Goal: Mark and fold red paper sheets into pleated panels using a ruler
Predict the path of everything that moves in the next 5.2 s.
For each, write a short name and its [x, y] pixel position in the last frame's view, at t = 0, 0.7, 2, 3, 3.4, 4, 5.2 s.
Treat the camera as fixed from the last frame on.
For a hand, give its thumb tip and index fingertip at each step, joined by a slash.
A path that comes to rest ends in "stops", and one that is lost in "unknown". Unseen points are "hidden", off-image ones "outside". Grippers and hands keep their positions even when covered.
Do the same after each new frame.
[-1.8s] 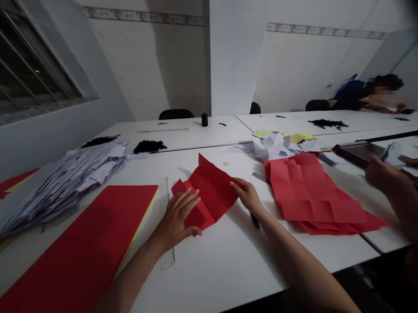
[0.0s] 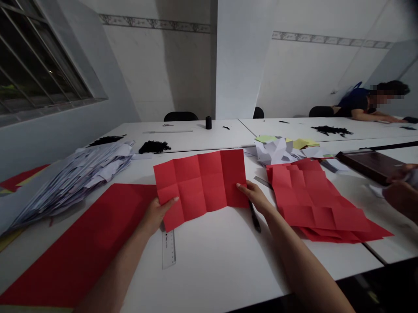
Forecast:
creased red paper sheet: [201, 185] [205, 191] [218, 184] [213, 194] [213, 195] [222, 190] [211, 200]
left hand: [179, 198]/[178, 195] [179, 199]/[178, 197] [185, 198]/[192, 194] [202, 210]/[203, 212] [203, 211]/[202, 213] [176, 198]/[174, 199] [204, 214]/[209, 218]
right hand: [239, 185]/[234, 183] [244, 187]/[240, 186] [224, 194]/[220, 193] [209, 211]/[205, 213] [210, 209]/[207, 213] [218, 201]/[219, 206] [211, 211]/[214, 219]

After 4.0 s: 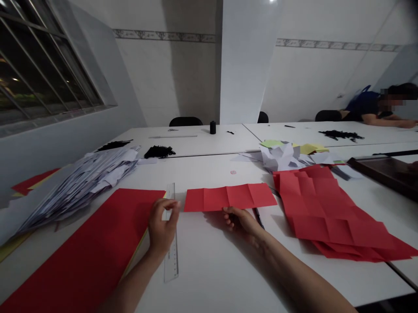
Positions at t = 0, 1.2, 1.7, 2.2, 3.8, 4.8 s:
creased red paper sheet: [228, 197] [217, 208] [224, 203] [231, 195] hidden [213, 218]
left hand: [181, 205]/[179, 206] [210, 223]/[215, 227] [200, 216]/[203, 221] [173, 200]/[176, 200] unknown
right hand: [224, 209]/[225, 214] [217, 220]/[219, 229] [223, 211]/[224, 219] [230, 202]/[230, 209] [254, 186]/[260, 191] [236, 199]/[228, 200]

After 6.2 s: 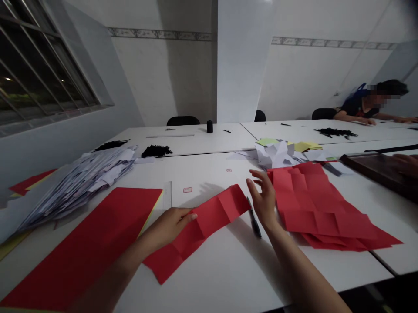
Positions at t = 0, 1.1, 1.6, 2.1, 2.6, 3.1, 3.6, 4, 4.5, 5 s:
creased red paper sheet: [199, 226] [207, 235] [205, 231] [193, 225] [202, 230] [204, 230] [202, 228] [209, 220] [209, 209] [212, 203]
right hand: [250, 181]/[251, 172] [218, 214]/[215, 216] [223, 211]/[221, 213] [237, 197]/[233, 197] [224, 208]/[220, 209] [222, 207]/[220, 209] [224, 204]/[222, 206] [231, 197]/[229, 199] [235, 193]/[234, 196] [238, 189]/[236, 192]

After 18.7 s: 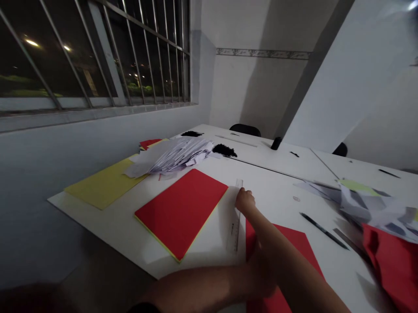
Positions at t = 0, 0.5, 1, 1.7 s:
flat red paper sheet: hidden hidden [281, 292] [277, 279]
clear plastic ruler: [236, 216] [239, 202] [251, 174] [278, 228]
right hand: [240, 200]/[240, 193] [233, 197]/[237, 187] [255, 183]/[252, 177] [288, 241]/[278, 231]

